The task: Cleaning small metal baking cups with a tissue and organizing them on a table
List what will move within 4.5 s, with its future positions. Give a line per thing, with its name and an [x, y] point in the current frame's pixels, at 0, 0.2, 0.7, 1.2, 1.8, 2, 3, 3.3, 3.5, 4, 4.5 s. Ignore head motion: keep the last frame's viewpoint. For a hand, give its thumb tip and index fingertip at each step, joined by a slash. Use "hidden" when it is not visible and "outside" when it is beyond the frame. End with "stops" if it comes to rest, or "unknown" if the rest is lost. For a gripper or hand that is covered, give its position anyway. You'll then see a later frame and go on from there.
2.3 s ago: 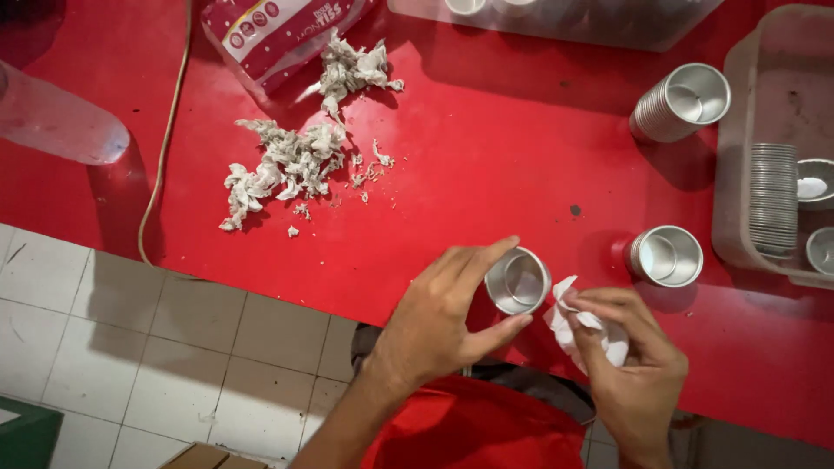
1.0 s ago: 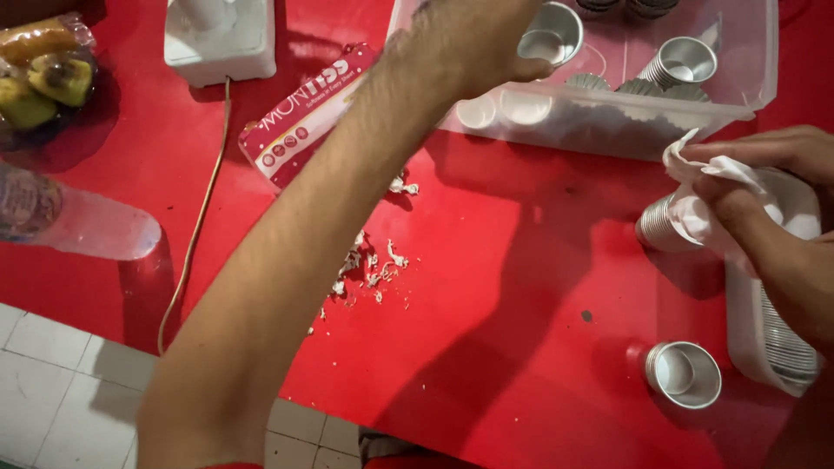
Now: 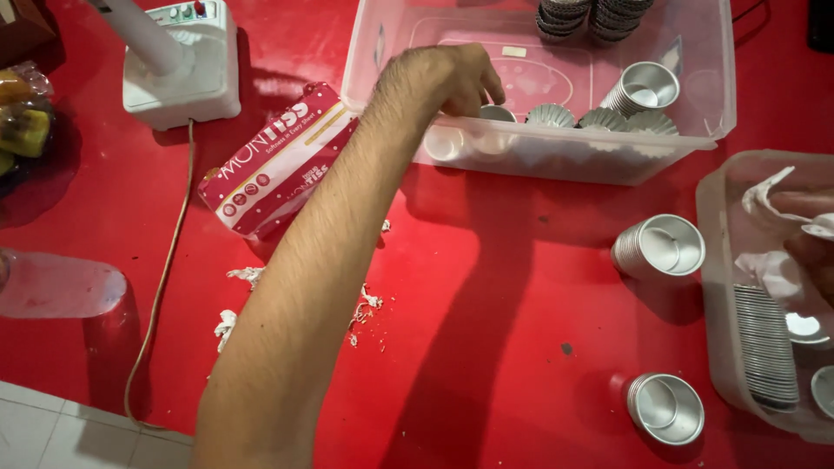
white wiping tissue: [779, 228] [786, 235] [809, 251] [833, 258] outside [827, 412] [683, 449] [696, 438] outside outside outside
small smooth metal baking cup: [670, 408] [670, 408] [670, 408] [670, 408] [673, 414] [670, 407] [655, 409] [645, 397] [624, 411] [629, 445] [643, 448]
left hand: [466, 118]/[501, 104] [488, 97]/[496, 70] [492, 93]/[487, 118] [627, 179]/[634, 160] [662, 435]/[654, 388] [648, 416]/[651, 390] [632, 439]/[640, 390] [625, 427]/[630, 378] [608, 442]/[615, 396] outside/[615, 439] outside/[629, 424]
right hand: [769, 257]/[779, 201] [759, 257]/[794, 213] [782, 285]/[801, 220] [833, 256]/[815, 218] outside/[827, 306] [795, 395]/[780, 364] [637, 438]/[659, 383] [641, 429]/[689, 376] [646, 461]/[696, 400] [624, 468]/[653, 419] outside/[660, 422]

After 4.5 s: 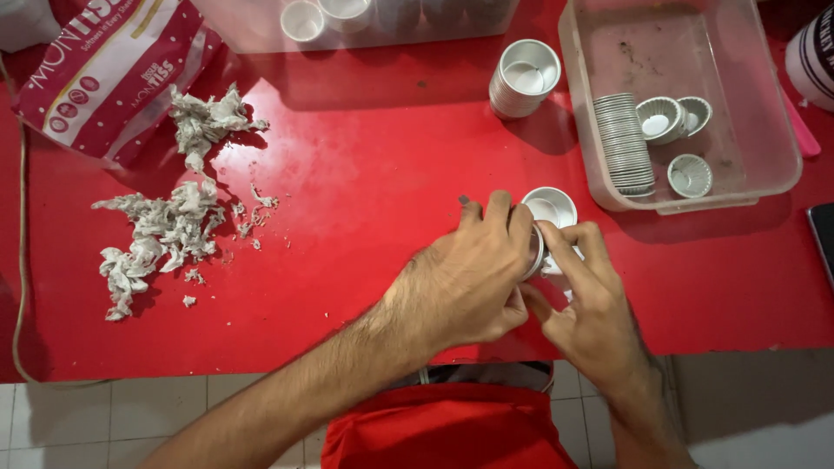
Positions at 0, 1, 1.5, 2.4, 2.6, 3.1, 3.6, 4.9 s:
white wiping tissue: [558, 271] [572, 264] [589, 252] [560, 304] [495, 315] [472, 345] [459, 359] [441, 336]
small smooth metal baking cup: [529, 251] [479, 250] [463, 253] [444, 291] [450, 313] [433, 330] [428, 334] [416, 329]
small smooth metal baking cup: [538, 257] [527, 244] [553, 214] [543, 217] stops
left hand: [511, 281]/[514, 235] [456, 250]/[473, 252] [470, 293]/[463, 225] [459, 324]/[443, 252] [471, 349]/[444, 279] [412, 340]/[452, 301] [391, 315]/[448, 317] [381, 318]/[437, 307]
right hand: [520, 283]/[537, 222] [528, 275]/[554, 214] [548, 242]/[582, 188] [576, 297]/[576, 262] [495, 312]/[489, 297] [451, 336]/[440, 333] [451, 363]/[438, 351] [428, 322]/[415, 313]

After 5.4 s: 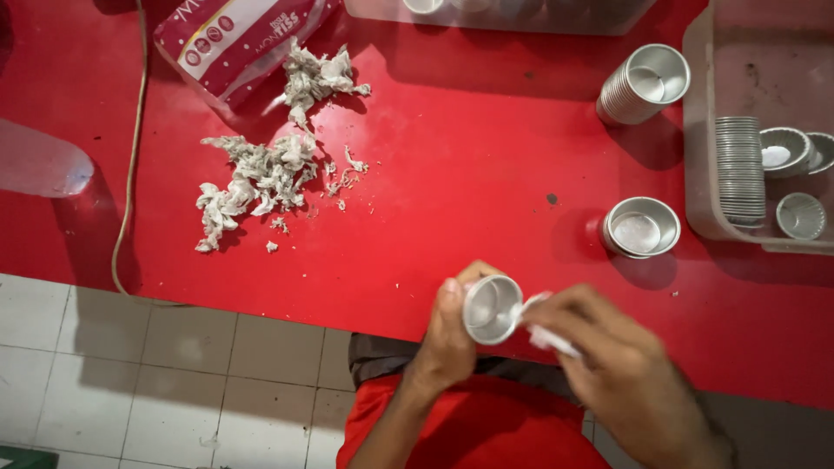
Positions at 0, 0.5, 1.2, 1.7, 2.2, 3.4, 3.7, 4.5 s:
white wiping tissue: [547, 334] [508, 323] [513, 345] [506, 334] [486, 303] [494, 310] [523, 302] [501, 359]
small smooth metal baking cup: [493, 309] [496, 316] [496, 326] [487, 306] [481, 324] [486, 324] [491, 315] [473, 289]
left hand: [454, 279]/[502, 301] [466, 284]/[509, 310] [461, 296]/[515, 315] [454, 282]/[500, 302] [458, 281]/[499, 307] [462, 284]/[496, 308] [454, 284]/[501, 302] [430, 278]/[478, 278]
right hand: [537, 334]/[518, 319] [505, 311]/[489, 301] [513, 344]/[493, 325] [479, 335]/[480, 325] [496, 323]/[474, 309] [491, 313]/[470, 296] [507, 298]/[493, 281] [496, 340]/[496, 337]

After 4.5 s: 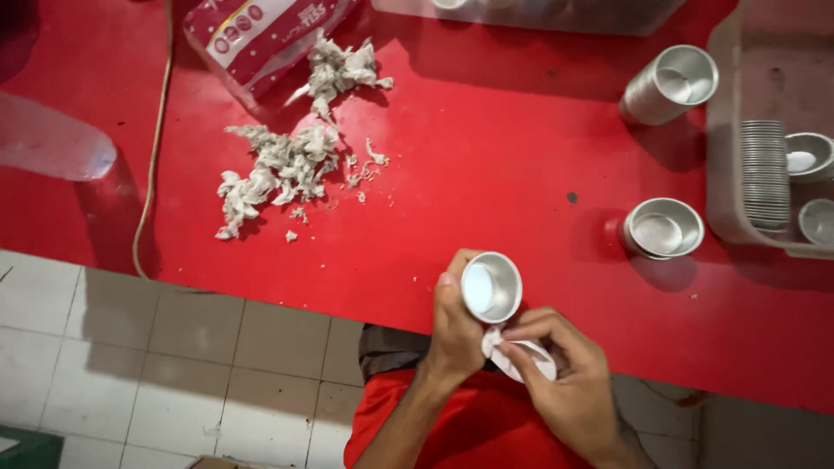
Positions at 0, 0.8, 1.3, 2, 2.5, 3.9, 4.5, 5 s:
white wiping tissue: [519, 357] [602, 335] [627, 332] [608, 295] [569, 327] [589, 345] [532, 386] [542, 336]
small smooth metal baking cup: [491, 287] [554, 307] [573, 309] [556, 327] [540, 308] [534, 350] [501, 349] [495, 345]
left hand: [450, 274]/[496, 276] [556, 336]/[536, 273] [548, 333]/[548, 272] [573, 359]/[547, 300] [522, 325]/[521, 285] [500, 347]/[548, 328] [470, 353]/[516, 334] [473, 330]/[506, 331]
right hand: [513, 338]/[514, 334] [600, 313]/[595, 308] [617, 309]/[609, 300] [599, 324]/[579, 314] [570, 348]/[560, 349] [573, 344]/[575, 345] [510, 376]/[507, 374] [527, 334]/[515, 326]

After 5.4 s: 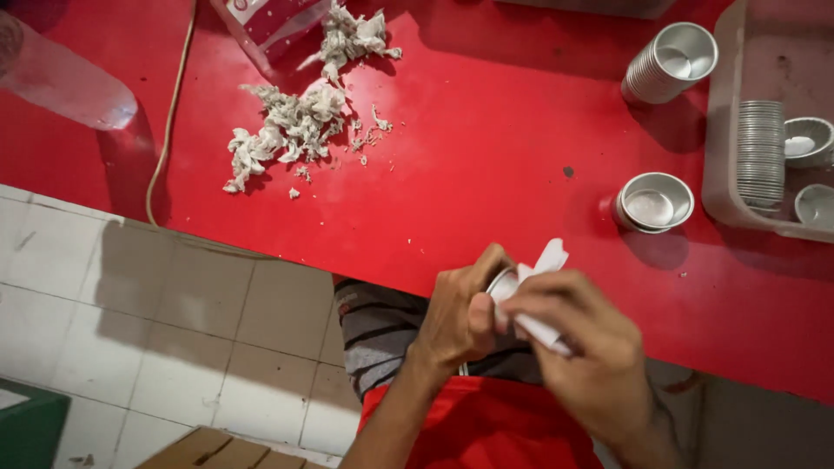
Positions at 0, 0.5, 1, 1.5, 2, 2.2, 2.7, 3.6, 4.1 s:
white wiping tissue: [538, 297] [541, 300] [526, 314] [560, 261] [569, 298] [550, 268] [584, 308] [553, 280] [558, 291]
small smooth metal baking cup: [504, 289] [502, 283] [517, 255] [517, 254] [525, 248] [526, 255] [494, 235] [501, 257] [492, 253]
left hand: [495, 293]/[506, 288] [484, 275]/[512, 270] [516, 286]/[506, 222] [533, 287]/[514, 216] [527, 282]/[509, 221] [530, 284]/[518, 220] [480, 257]/[475, 201] [474, 255]/[509, 244] [468, 254]/[502, 235]
right hand: [518, 313]/[507, 309] [528, 281]/[523, 268] [520, 300]/[515, 280] [550, 254]/[555, 240] [561, 286]/[564, 267] [549, 262]/[541, 232] [575, 305]/[575, 278] [539, 269]/[537, 252] [545, 283]/[541, 264]

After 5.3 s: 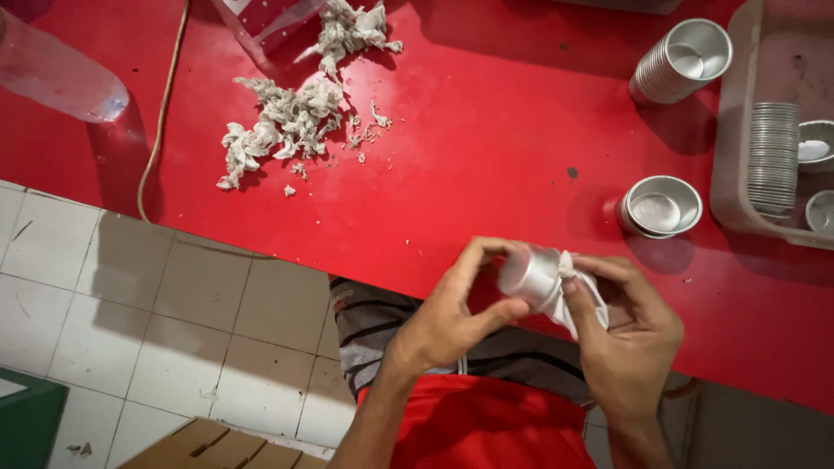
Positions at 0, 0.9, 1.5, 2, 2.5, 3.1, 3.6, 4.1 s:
white wiping tissue: [575, 297] [557, 264] [597, 349] [540, 305] [536, 307] [583, 314] [594, 322] [601, 299]
small smooth metal baking cup: [529, 275] [523, 312] [452, 285] [505, 315] [479, 283] [510, 285] [546, 288] [554, 264]
left hand: [526, 303]/[520, 253] [487, 296]/[516, 272] [414, 279]/[468, 266] [470, 302]/[518, 291] [454, 286]/[486, 263] [521, 325]/[487, 258] [554, 323]/[543, 253] [567, 304]/[554, 219]
right hand: [565, 278]/[568, 262] [554, 317]/[526, 291] [600, 338]/[585, 342] [531, 320]/[531, 302] [536, 336]/[531, 340] [586, 302]/[582, 292] [558, 328]/[567, 271] [573, 295]/[577, 251]

